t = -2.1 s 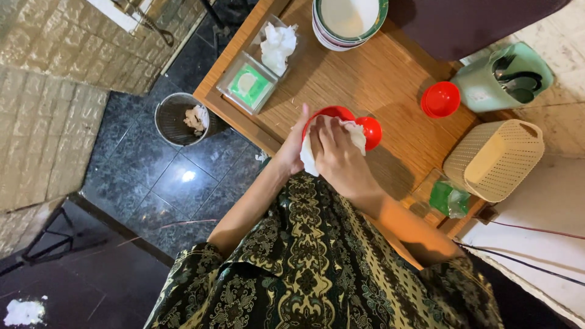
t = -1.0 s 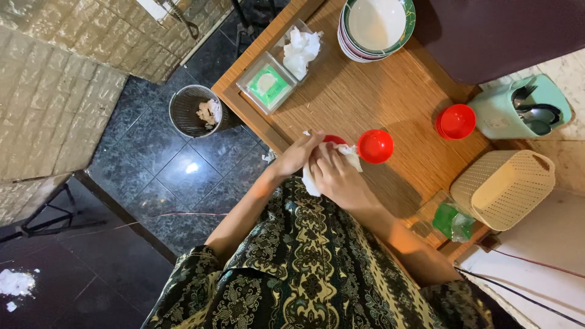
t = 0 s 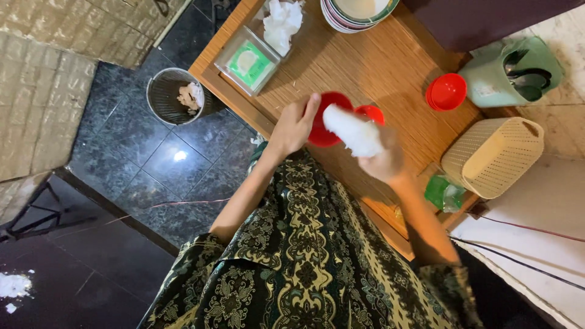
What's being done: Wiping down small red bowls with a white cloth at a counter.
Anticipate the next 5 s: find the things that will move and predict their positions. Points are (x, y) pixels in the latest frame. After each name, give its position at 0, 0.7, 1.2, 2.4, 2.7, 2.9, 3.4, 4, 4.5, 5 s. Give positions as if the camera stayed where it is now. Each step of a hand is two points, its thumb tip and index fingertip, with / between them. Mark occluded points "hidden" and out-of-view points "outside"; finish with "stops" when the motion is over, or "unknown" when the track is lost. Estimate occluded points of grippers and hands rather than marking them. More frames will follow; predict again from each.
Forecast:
small red bowl: (326, 119) (339, 113) (344, 112) (331, 113) (329, 117) (329, 125) (335, 119) (335, 118) (331, 112) (339, 115)
white cloth: (353, 131) (351, 129) (331, 136) (320, 138) (332, 145) (370, 132) (399, 123) (381, 123) (371, 118) (353, 121)
left hand: (318, 96)/(320, 119) (339, 120)/(330, 109) (323, 110)/(331, 112) (298, 117)/(321, 93) (311, 113)/(319, 101) (312, 110)/(325, 90) (313, 113)/(327, 87) (319, 113)/(328, 85) (320, 113)/(324, 85) (344, 135)/(344, 99)
right hand: (351, 138)/(346, 137) (346, 137)/(342, 122) (324, 129)/(315, 113) (309, 138)/(307, 124) (319, 152)/(312, 142) (356, 130)/(350, 117) (387, 120)/(411, 101) (369, 130)/(384, 107) (365, 125)/(371, 113) (358, 140)/(351, 137)

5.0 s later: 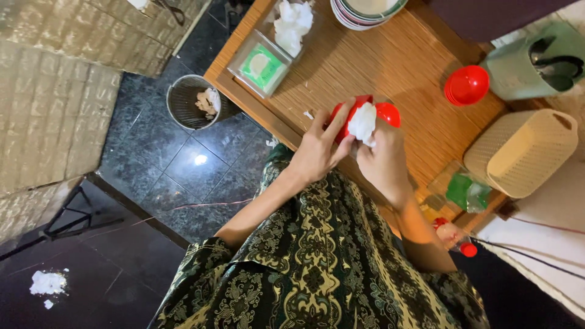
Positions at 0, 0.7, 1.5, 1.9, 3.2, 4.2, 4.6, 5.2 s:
small red bowl: (348, 117) (344, 117) (343, 121) (331, 123) (322, 139) (332, 132) (313, 131) (335, 126)
white cloth: (363, 123) (344, 139) (355, 136) (350, 135) (345, 142) (355, 144) (368, 145) (381, 138)
left hand: (353, 138)/(353, 101) (335, 132)/(340, 97) (322, 118)/(340, 103) (319, 117)/(343, 109) (320, 115)/(334, 125) (314, 140)/(335, 122) (289, 128)/(327, 112) (321, 145)/(324, 137)
right hand: (368, 142)/(360, 140) (347, 136)/(335, 132) (324, 141)/(329, 124) (329, 148)/(325, 137) (332, 164)/(328, 159) (343, 144)/(356, 115) (371, 147)/(372, 136) (360, 139)/(368, 120)

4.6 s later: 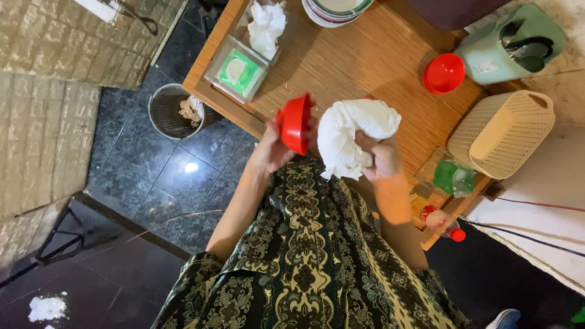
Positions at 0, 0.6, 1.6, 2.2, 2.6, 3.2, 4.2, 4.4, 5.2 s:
small red bowl: (295, 123) (315, 116) (310, 107) (303, 120) (296, 128) (319, 140) (315, 144) (326, 142) (305, 142)
white cloth: (352, 133) (363, 125) (324, 119) (320, 126) (318, 126) (342, 146) (338, 149) (356, 142) (327, 141)
left hand: (271, 122)/(308, 105) (303, 137)/(306, 128) (304, 135)/(309, 137) (304, 135)/(307, 137) (301, 133)/(305, 136) (309, 157)/(308, 163) (317, 151)/(320, 152) (321, 159)/(321, 159) (311, 145)/(314, 149)
right hand: (355, 136)/(355, 124) (341, 128)/(348, 109) (326, 131)/(305, 103) (297, 138)/(296, 118) (295, 137)/(294, 114) (329, 155)/(329, 123) (315, 158)/(317, 134) (350, 145)/(343, 113) (302, 154)/(301, 132)

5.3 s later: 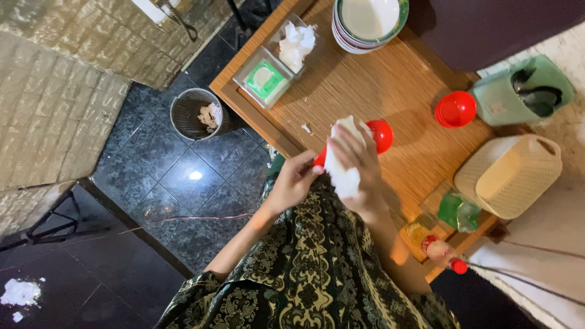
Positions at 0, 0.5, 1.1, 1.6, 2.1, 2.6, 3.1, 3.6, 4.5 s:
small red bowl: (325, 155) (325, 154) (324, 162) (325, 167) (323, 162) (328, 161) (336, 155) (337, 143) (339, 139)
white cloth: (346, 157) (346, 155) (348, 160) (350, 164) (348, 156) (355, 156) (364, 155) (367, 159) (368, 159)
left hand: (325, 168)/(327, 168) (326, 158)/(337, 156) (323, 164)/(328, 163) (328, 175)/(333, 164) (325, 170)/(327, 160) (328, 171)/(332, 157) (327, 166)/(330, 158) (312, 146)/(325, 137) (311, 149)/(323, 139)
right hand: (328, 160)/(330, 139) (321, 162)/(328, 143) (336, 160)/(337, 145) (337, 162)/(331, 155) (337, 150)/(334, 160) (350, 160)/(345, 159) (352, 159)/(352, 131) (356, 169)/(360, 137) (362, 172)/(362, 143)

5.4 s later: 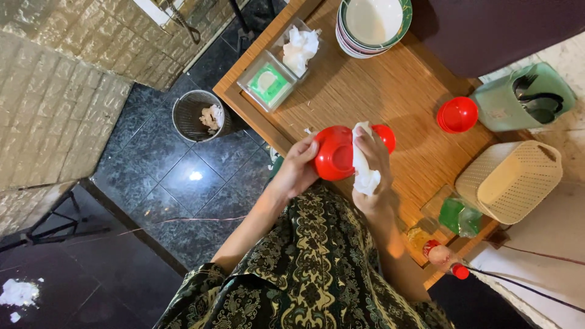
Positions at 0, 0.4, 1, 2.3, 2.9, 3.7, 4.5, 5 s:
small red bowl: (336, 153) (342, 150) (346, 139) (332, 132) (327, 125) (329, 118) (327, 119) (330, 123)
white cloth: (365, 161) (376, 163) (373, 161) (359, 149) (350, 152) (354, 146) (350, 147) (354, 141)
left hand: (317, 142)/(333, 132) (325, 151)/(335, 142) (329, 138)/(343, 129) (312, 140)/(336, 129) (304, 140)/(324, 126) (320, 140)/(337, 124) (293, 120)/(309, 104) (304, 137)/(315, 127)
right hand: (370, 173)/(356, 139) (370, 161)/(371, 133) (371, 165)/(378, 133) (349, 154)/(357, 121) (337, 154)/(347, 125) (352, 155)/(359, 117) (347, 157)/(354, 120) (341, 149)/(358, 115)

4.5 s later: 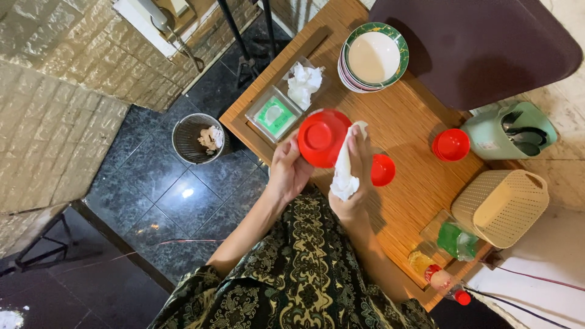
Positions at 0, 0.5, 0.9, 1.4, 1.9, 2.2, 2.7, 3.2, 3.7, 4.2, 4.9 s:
small red bowl: (324, 138) (327, 142) (323, 147) (319, 155) (321, 155) (322, 148) (322, 148) (340, 144) (372, 164) (377, 167) (369, 178)
white cloth: (347, 164) (351, 158) (351, 159) (352, 161) (343, 159) (344, 158) (346, 165) (377, 191) (392, 216) (397, 207) (435, 193)
left hand: (292, 138)/(308, 124) (303, 154)/(313, 145) (291, 145)/(308, 133) (298, 153)/(307, 150) (326, 166)/(329, 160) (320, 160)/(324, 153) (299, 135)/(310, 136) (331, 156)/(328, 148) (364, 186)/(368, 185) (362, 185)/(362, 185) (420, 151)/(419, 148)
right hand: (345, 173)/(350, 139) (339, 166)/(354, 135) (339, 167)/(348, 135) (341, 166)/(341, 137) (333, 162)/(329, 141) (324, 160)/(326, 140) (330, 170)/(319, 168) (384, 193)/(384, 190) (408, 210)/(407, 206) (413, 201)/(410, 197) (454, 189)/(452, 187)

